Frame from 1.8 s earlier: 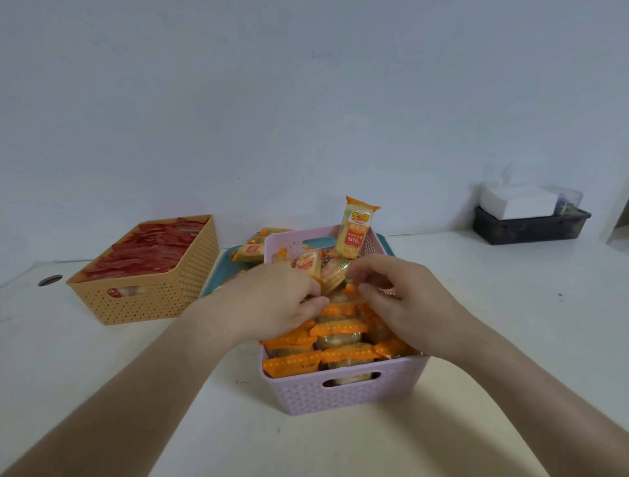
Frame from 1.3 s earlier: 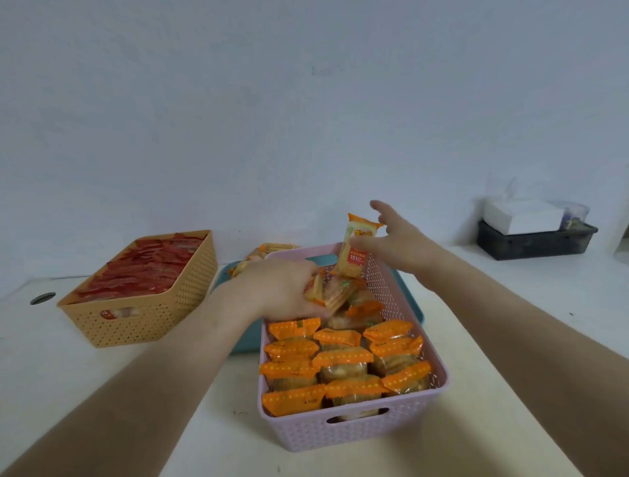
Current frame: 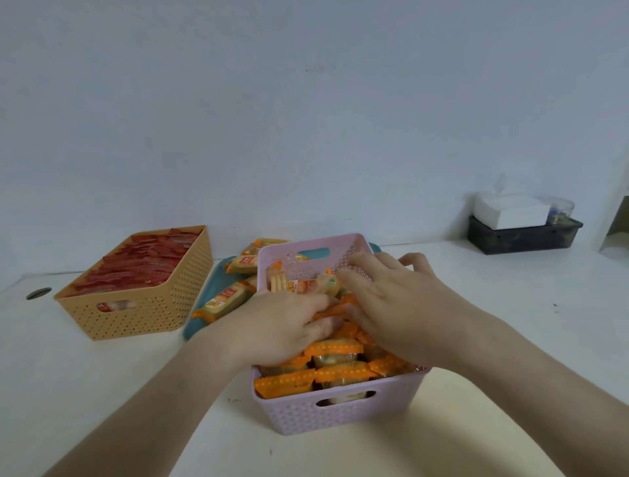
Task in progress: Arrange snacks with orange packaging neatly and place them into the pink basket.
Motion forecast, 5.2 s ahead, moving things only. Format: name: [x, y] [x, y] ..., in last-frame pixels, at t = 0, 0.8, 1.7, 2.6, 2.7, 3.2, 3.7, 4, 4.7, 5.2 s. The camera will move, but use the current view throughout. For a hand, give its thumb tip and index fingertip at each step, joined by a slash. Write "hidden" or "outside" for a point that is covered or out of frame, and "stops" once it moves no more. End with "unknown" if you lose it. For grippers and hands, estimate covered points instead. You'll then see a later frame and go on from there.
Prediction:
orange snack packet: [328, 285] [335, 287] [324, 278] [361, 275] [355, 280] [338, 293] [343, 291] [349, 291] [364, 291] hidden
orange snack packet: hidden hidden hidden hidden hidden hidden hidden [335, 254] [321, 276] [336, 293]
left hand: [340, 319]/[344, 309] [337, 313]/[333, 300] [326, 286]/[328, 252] [336, 261]/[315, 293] [330, 273]/[337, 284] [310, 302]/[321, 304] [310, 284]/[322, 292] [307, 261]/[312, 261] [337, 243]/[330, 261] [341, 275]/[333, 287]
right hand: [348, 297]/[342, 279] [338, 302]/[351, 316] [345, 276]/[337, 254] [358, 262]/[363, 274] [338, 266]/[348, 279] [329, 285]/[349, 300] [336, 279]/[358, 296] [325, 290]/[335, 289] [357, 272]/[350, 218] [347, 260]/[357, 270]

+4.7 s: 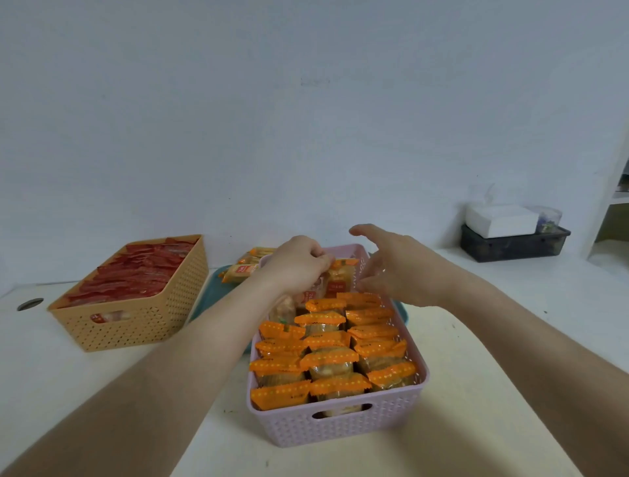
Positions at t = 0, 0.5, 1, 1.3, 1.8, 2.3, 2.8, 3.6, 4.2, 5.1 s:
orange snack packet: [316, 285] [332, 302] [318, 305] [318, 312] [319, 325] [327, 315] [327, 315] hidden hidden hidden
orange snack packet: [284, 309] [284, 308] [284, 307] [291, 304] [284, 317] [281, 343] stops
orange snack packet: hidden hidden hidden hidden hidden [292, 312] [293, 310] [293, 307] [296, 327] [288, 330]
left hand: [332, 253]/[325, 270] [336, 284]/[329, 297] [289, 290]/[269, 288] [288, 307]/[278, 298] [285, 310]/[302, 294] [293, 284]/[304, 288] [299, 308]/[296, 311] [295, 326]/[280, 320] [301, 306]/[279, 329] [283, 264]/[294, 263]
right hand: [352, 282]/[344, 228] [341, 270]/[352, 279] [313, 278]/[311, 282] [313, 295]/[332, 317] [322, 312]/[313, 308] [326, 292]/[334, 294] [324, 300]/[317, 285] [324, 311]/[315, 303] [326, 322]/[315, 328] [332, 268]/[323, 270]

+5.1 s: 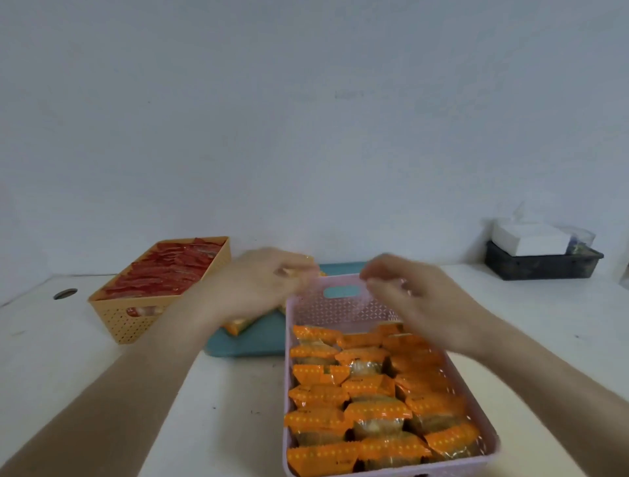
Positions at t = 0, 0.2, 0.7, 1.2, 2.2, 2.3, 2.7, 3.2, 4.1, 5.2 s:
bunch of orange snack packets: [286, 266] [286, 266] [294, 271] [285, 237] [351, 304] [351, 304] [351, 304] [351, 304] [351, 304] hidden
orange snack packet: [239, 324] [239, 324] [239, 324] [239, 324] [242, 321] [242, 320] [243, 319] [273, 279] [319, 293] [315, 303]
orange snack packet: hidden [279, 301] [279, 301] [279, 301] [279, 301] [279, 301] [299, 310] [289, 271] [382, 252] [341, 271]
left hand: [318, 271]/[326, 270] [268, 235]/[274, 229] [293, 253]/[284, 248] [291, 231]/[282, 207] [289, 252]/[296, 270] [279, 277]/[279, 271] [307, 339]/[299, 295] [283, 271]/[280, 249] [337, 301]/[336, 279] [335, 322]/[339, 294]
right hand: [367, 278]/[356, 279] [355, 194]/[349, 208] [285, 256]/[302, 267] [291, 224]/[286, 219] [405, 271]/[395, 271] [405, 271]/[393, 268] [298, 250]/[318, 255] [278, 260]/[287, 274] [363, 277]/[387, 189] [335, 330]/[344, 319]

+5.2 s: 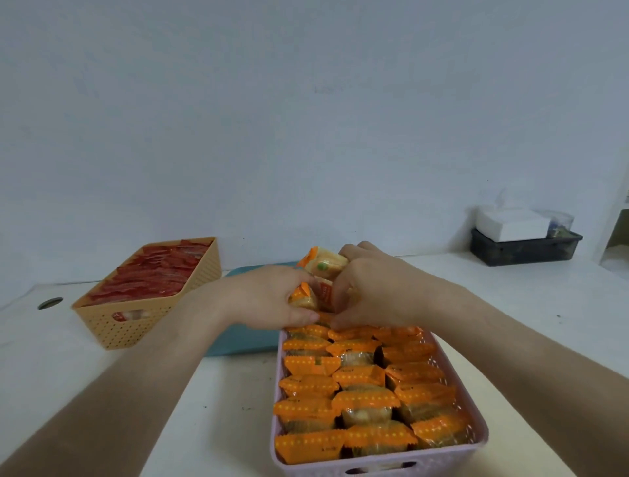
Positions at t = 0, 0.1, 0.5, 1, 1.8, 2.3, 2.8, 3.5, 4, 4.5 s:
orange snack packet: [303, 297] [301, 299] [307, 299] [322, 308] [308, 312] stops
orange snack packet: [326, 264] [324, 266] [328, 257] [345, 242] [365, 245] [361, 254] [392, 243] [396, 252] [407, 253] [403, 246]
orange snack packet: [323, 292] [323, 292] [323, 292] [323, 292] [342, 276] [338, 283] [346, 288] [369, 294] [364, 286] [358, 283]
left hand: [322, 315]/[326, 288] [316, 317]/[320, 285] [317, 310]/[316, 291] [356, 318]/[330, 297] [299, 291]/[300, 296] [319, 280]/[321, 284] [335, 292]/[333, 273] [356, 295]/[352, 308] [369, 285]/[367, 279] [353, 279]/[363, 276]
right hand: [322, 323]/[331, 312] [320, 322]/[331, 316] [346, 296]/[336, 299] [350, 284]/[346, 286] [350, 284]/[335, 255] [350, 291]/[335, 236] [390, 249]/[396, 192] [383, 255]/[402, 222] [402, 243]/[409, 218] [400, 237]/[397, 213]

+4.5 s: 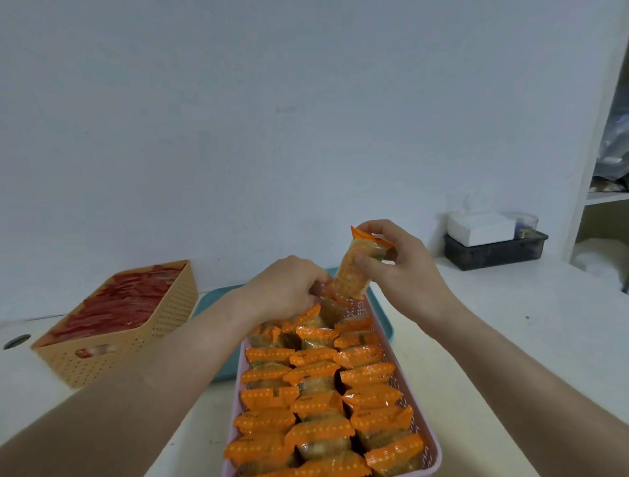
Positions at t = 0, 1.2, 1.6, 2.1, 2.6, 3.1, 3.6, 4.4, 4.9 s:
orange snack packet: [360, 264] [322, 310] [323, 312] [317, 320] hidden hidden hidden hidden hidden
orange snack packet: [319, 303] [281, 304] [277, 306] [264, 278] [284, 302] [290, 307] [283, 301] [280, 313] [311, 304]
left hand: [321, 297]/[331, 293] [273, 304]/[277, 305] [274, 300]/[289, 285] [252, 262]/[264, 243] [281, 295]/[298, 275] [290, 301]/[308, 284] [281, 292]/[279, 269] [283, 294]/[294, 292] [310, 317]/[313, 309]
right hand: [358, 254]/[352, 231] [312, 298]/[296, 281] [322, 290]/[318, 295] [309, 302]/[300, 293] [322, 298]/[313, 301] [318, 291]/[320, 300] [308, 287]/[302, 288] [306, 302]/[302, 298] [330, 296]/[325, 293]

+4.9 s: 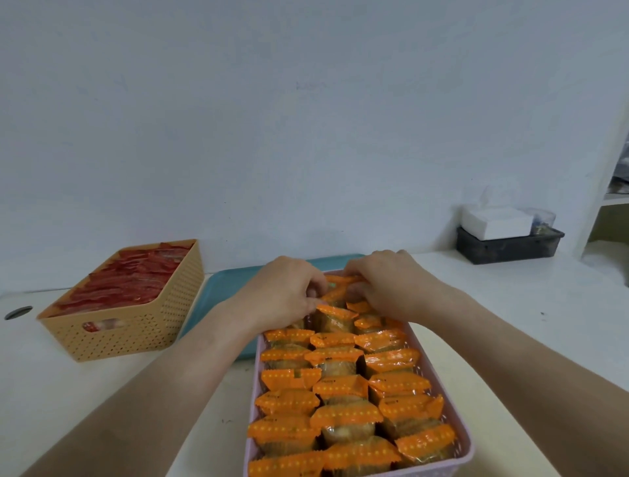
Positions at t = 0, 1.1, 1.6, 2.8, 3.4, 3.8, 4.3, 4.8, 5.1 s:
pink perforated basket: [347, 384] [347, 384] [347, 400] [340, 272] [354, 277] stops
yellow basket of red snacks: [128, 299] [128, 299] [128, 299] [128, 299] [128, 299] [125, 298] [124, 267] [231, 292] [221, 290]
left hand: [327, 302]/[330, 293] [366, 390]/[361, 305] [305, 324]/[302, 299] [296, 245]/[307, 248] [211, 248]/[214, 233] [41, 306]/[51, 299] [50, 270]/[65, 261] [177, 298]/[184, 281] [248, 312]/[248, 300]
right hand: [348, 282]/[342, 278] [351, 355]/[354, 329] [364, 316]/[362, 284] [372, 237]/[361, 248] [269, 262]/[262, 242] [152, 292]/[153, 287] [133, 262]/[148, 243] [249, 304]/[253, 284] [259, 278]/[259, 251]

